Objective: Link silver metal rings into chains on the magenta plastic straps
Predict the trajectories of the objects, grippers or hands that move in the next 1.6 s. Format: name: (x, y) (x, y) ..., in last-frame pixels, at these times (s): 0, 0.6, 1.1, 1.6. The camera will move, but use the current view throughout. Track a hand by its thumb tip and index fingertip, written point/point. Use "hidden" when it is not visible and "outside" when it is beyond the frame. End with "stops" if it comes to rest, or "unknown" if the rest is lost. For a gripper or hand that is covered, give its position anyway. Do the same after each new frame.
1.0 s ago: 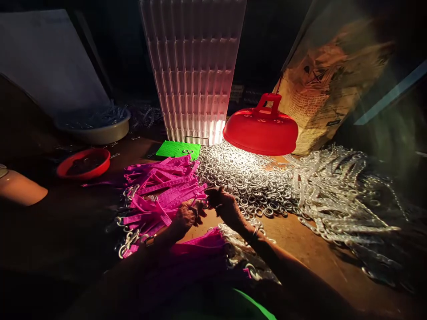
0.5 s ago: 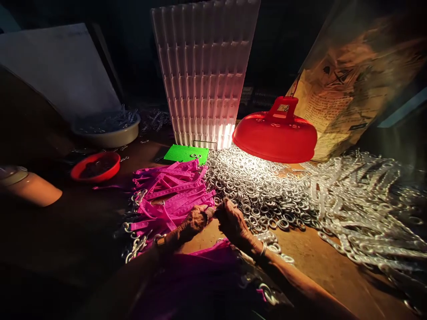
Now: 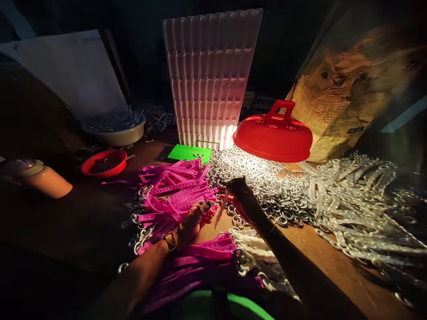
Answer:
magenta plastic strap: (211, 211) (213, 208) (212, 209) (222, 245)
left hand: (212, 201)/(213, 209) (213, 201)/(205, 209) (218, 210)/(214, 215) (225, 257)/(217, 269)
right hand: (229, 184)/(228, 185) (221, 201)/(219, 203) (218, 201)/(217, 204) (226, 287)/(224, 265)

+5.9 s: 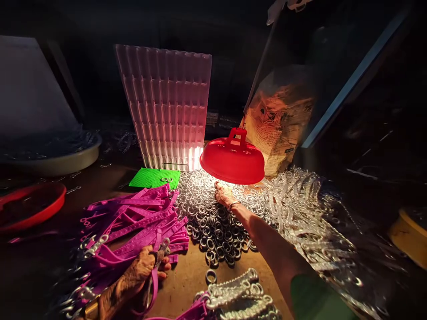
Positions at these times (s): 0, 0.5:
magenta plastic strap: (155, 271) (175, 249)
left hand: (167, 250)/(166, 252) (187, 249)/(188, 253)
right hand: (217, 192)/(213, 188) (213, 215)/(207, 219)

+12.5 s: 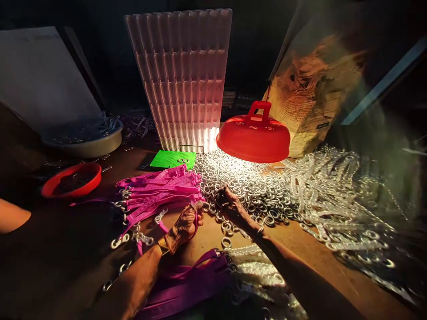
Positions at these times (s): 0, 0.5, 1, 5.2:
right hand: (217, 197)/(218, 199) (220, 206)/(217, 207) (224, 209)/(217, 202) (226, 187)/(224, 184)

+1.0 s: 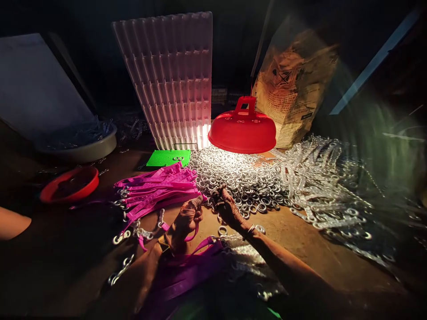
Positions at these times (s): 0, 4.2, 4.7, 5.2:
magenta plastic strap: (196, 224) hidden (186, 207) hidden
silver metal ring: hidden hidden (221, 157) (217, 184)
right hand: (217, 199)/(210, 193) (219, 179)/(218, 177) (224, 163)/(218, 160) (217, 183)/(216, 186)

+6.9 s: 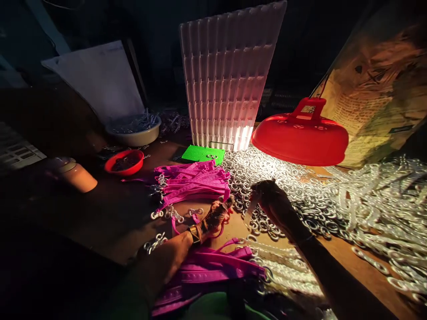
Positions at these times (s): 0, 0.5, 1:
silver metal ring: (254, 196) (249, 206) (239, 207)
right hand: (256, 184)/(254, 187) (252, 199)/(252, 206) (244, 208)/(243, 207)

